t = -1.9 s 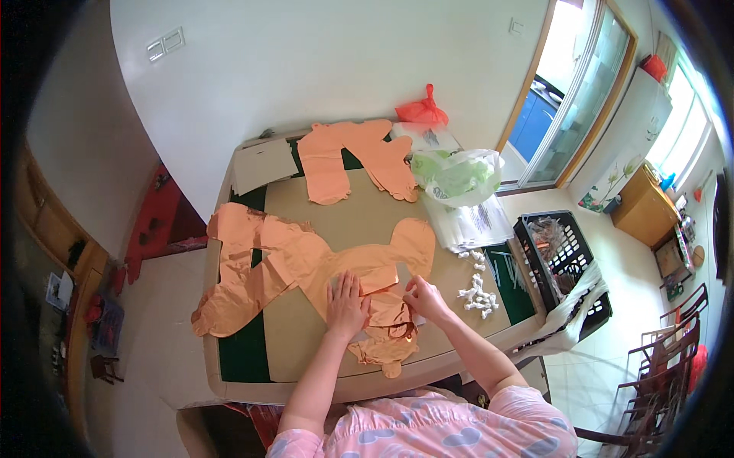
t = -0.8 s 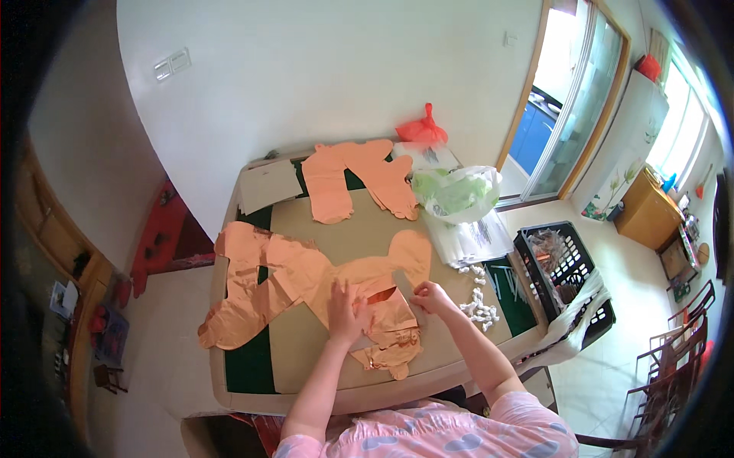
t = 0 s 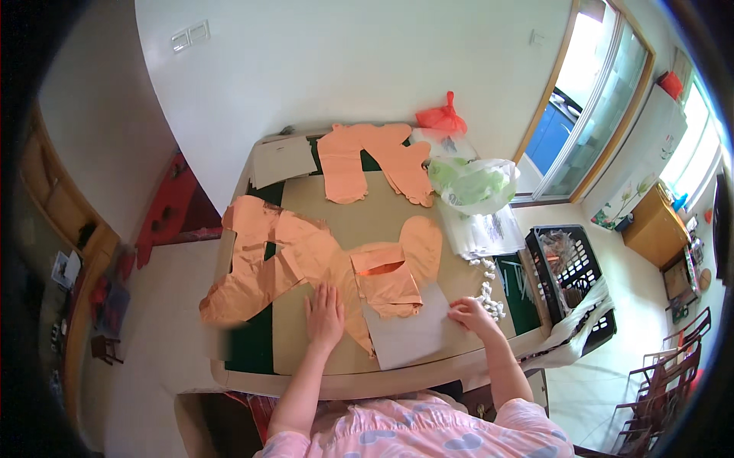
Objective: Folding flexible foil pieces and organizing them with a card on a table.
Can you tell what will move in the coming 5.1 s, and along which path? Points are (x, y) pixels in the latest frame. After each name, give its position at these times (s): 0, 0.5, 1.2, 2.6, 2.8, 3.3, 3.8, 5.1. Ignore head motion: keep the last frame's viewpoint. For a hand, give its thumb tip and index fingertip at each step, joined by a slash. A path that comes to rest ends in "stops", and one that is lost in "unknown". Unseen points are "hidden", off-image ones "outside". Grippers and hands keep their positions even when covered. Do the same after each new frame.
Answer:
folded rose-gold foil balloon: (388, 286) (388, 286) (388, 286) (389, 263) (387, 263) (395, 281) (402, 298) (386, 329)
grey cardboard card: (407, 331) (421, 318) (398, 330) hidden (387, 329) (387, 334) (387, 347) (393, 350)
left hand: (341, 305)/(333, 287) (335, 299)/(335, 286) (381, 330)/(385, 316) (364, 284)/(362, 283) (364, 284)/(362, 284) (363, 302)/(364, 297) (364, 313)/(370, 310) (373, 305)/(366, 289)
right hand: (449, 314)/(450, 309) (461, 315)/(461, 309) (420, 316)/(421, 301) unknown

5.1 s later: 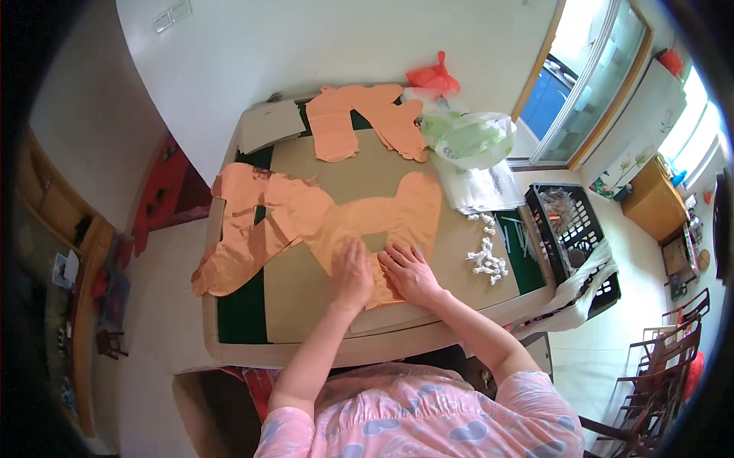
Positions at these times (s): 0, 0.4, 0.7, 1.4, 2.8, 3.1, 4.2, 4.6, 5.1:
folded rose-gold foil balloon: (380, 281) (386, 280) (387, 277) hidden (402, 277) (402, 290) (382, 287) (379, 271) (381, 279)
grey cardboard card: (384, 313) (384, 313) (384, 313) (398, 310) (415, 216) (393, 240) (382, 250) (379, 244) (376, 239)
left hand: (368, 265)/(360, 249) (385, 283)/(369, 256) (387, 283)/(370, 255) unknown
right hand: (389, 276)/(384, 255) (389, 276)/(388, 251) (398, 270)/(399, 245) (416, 318)/(413, 293) (454, 223)/(456, 218) (439, 231)/(439, 227) (389, 292)/(382, 273) (390, 277)/(384, 262) (391, 278)/(382, 262)

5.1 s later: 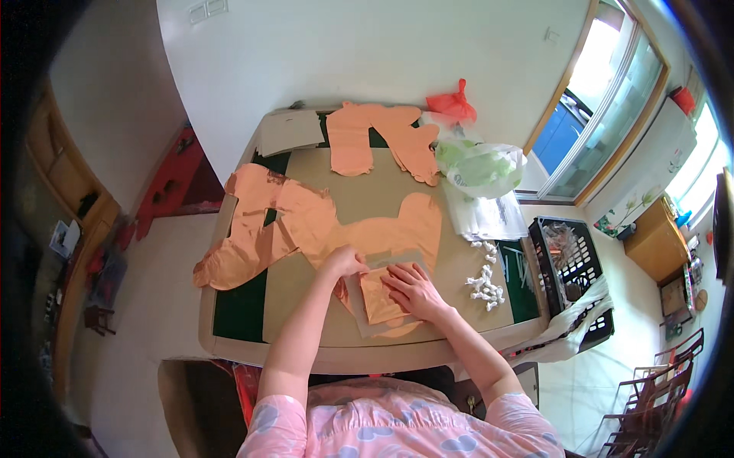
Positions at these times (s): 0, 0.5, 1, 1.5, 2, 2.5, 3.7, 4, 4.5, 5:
left hand: (365, 269)/(359, 270) (356, 263)/(354, 253) (359, 263)/(361, 253) (370, 264)/(362, 262) (370, 262)/(362, 252) (374, 281)/(371, 264) (355, 268)/(354, 258) (362, 262)/(362, 254) (388, 289)/(370, 259) (369, 287)/(353, 261)
right hand: (392, 295)/(386, 278) (397, 290)/(391, 273) (389, 284)/(385, 267) (388, 281)/(384, 263) stops

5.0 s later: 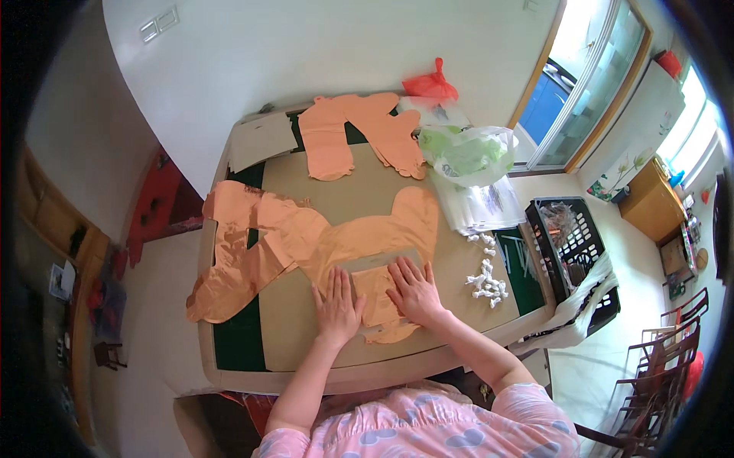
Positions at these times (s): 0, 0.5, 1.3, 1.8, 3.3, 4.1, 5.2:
folded rose-gold foil balloon: (376, 295) (385, 293) (381, 293) (394, 288) (381, 286) (382, 283) (385, 280)
left hand: (363, 298)/(343, 273) (385, 304)/(371, 275) (386, 312)/(380, 279) (391, 317)/(384, 280) (369, 285)/(366, 277) (371, 288)/(369, 277) (373, 293)/(376, 274)
right hand: (390, 291)/(394, 265) (392, 289)/(391, 264) (388, 287)/(387, 261) (422, 324)/(411, 312) (407, 329)/(387, 320) (393, 294)/(388, 280) (386, 305)/(383, 293)

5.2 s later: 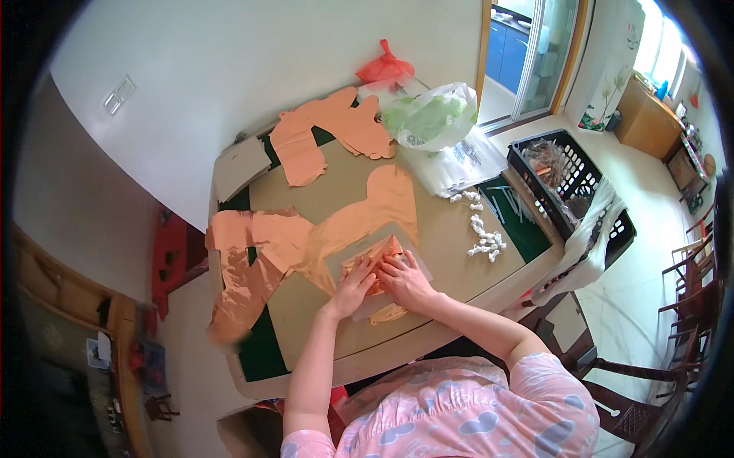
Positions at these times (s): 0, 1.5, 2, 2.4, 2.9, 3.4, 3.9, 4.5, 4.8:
folded rose-gold foil balloon: (380, 261) (379, 260) (383, 262) (386, 266) (374, 276) stops
left hand: (370, 276)/(371, 258) (374, 279)/(376, 260) (379, 284)/(381, 263) (390, 293)/(386, 266) (352, 274)/(339, 255) (347, 262)/(345, 259) (344, 270)/(344, 266) (351, 295)/(355, 287) (354, 300)/(361, 292)
right hand: (386, 285)/(380, 274) (388, 293)/(381, 277) (417, 287)/(403, 280) (415, 313)/(403, 306) (382, 263)/(373, 248) stops

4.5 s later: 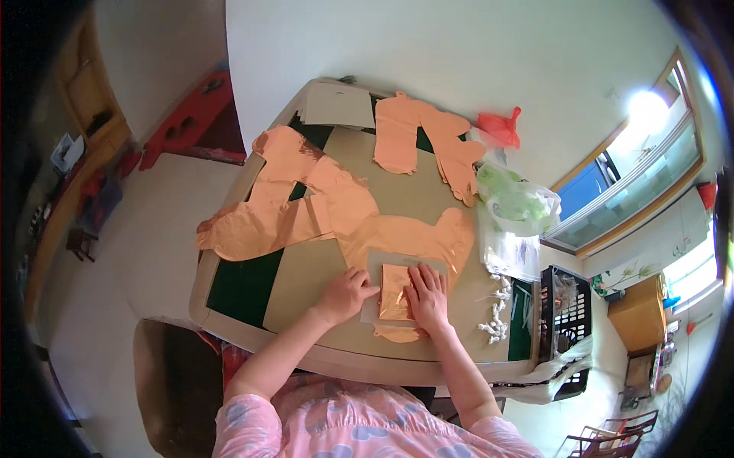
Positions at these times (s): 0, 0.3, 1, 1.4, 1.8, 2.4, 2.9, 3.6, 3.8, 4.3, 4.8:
left hand: (365, 294)/(372, 290) (367, 301)/(376, 299) (376, 290)/(371, 288) (379, 291)/(380, 288) (382, 296)/(384, 291) (386, 293)/(386, 288) (384, 289)/(382, 283) (384, 291)/(383, 285) (384, 288)/(383, 283) (380, 309)/(379, 303) (380, 313)/(380, 305)

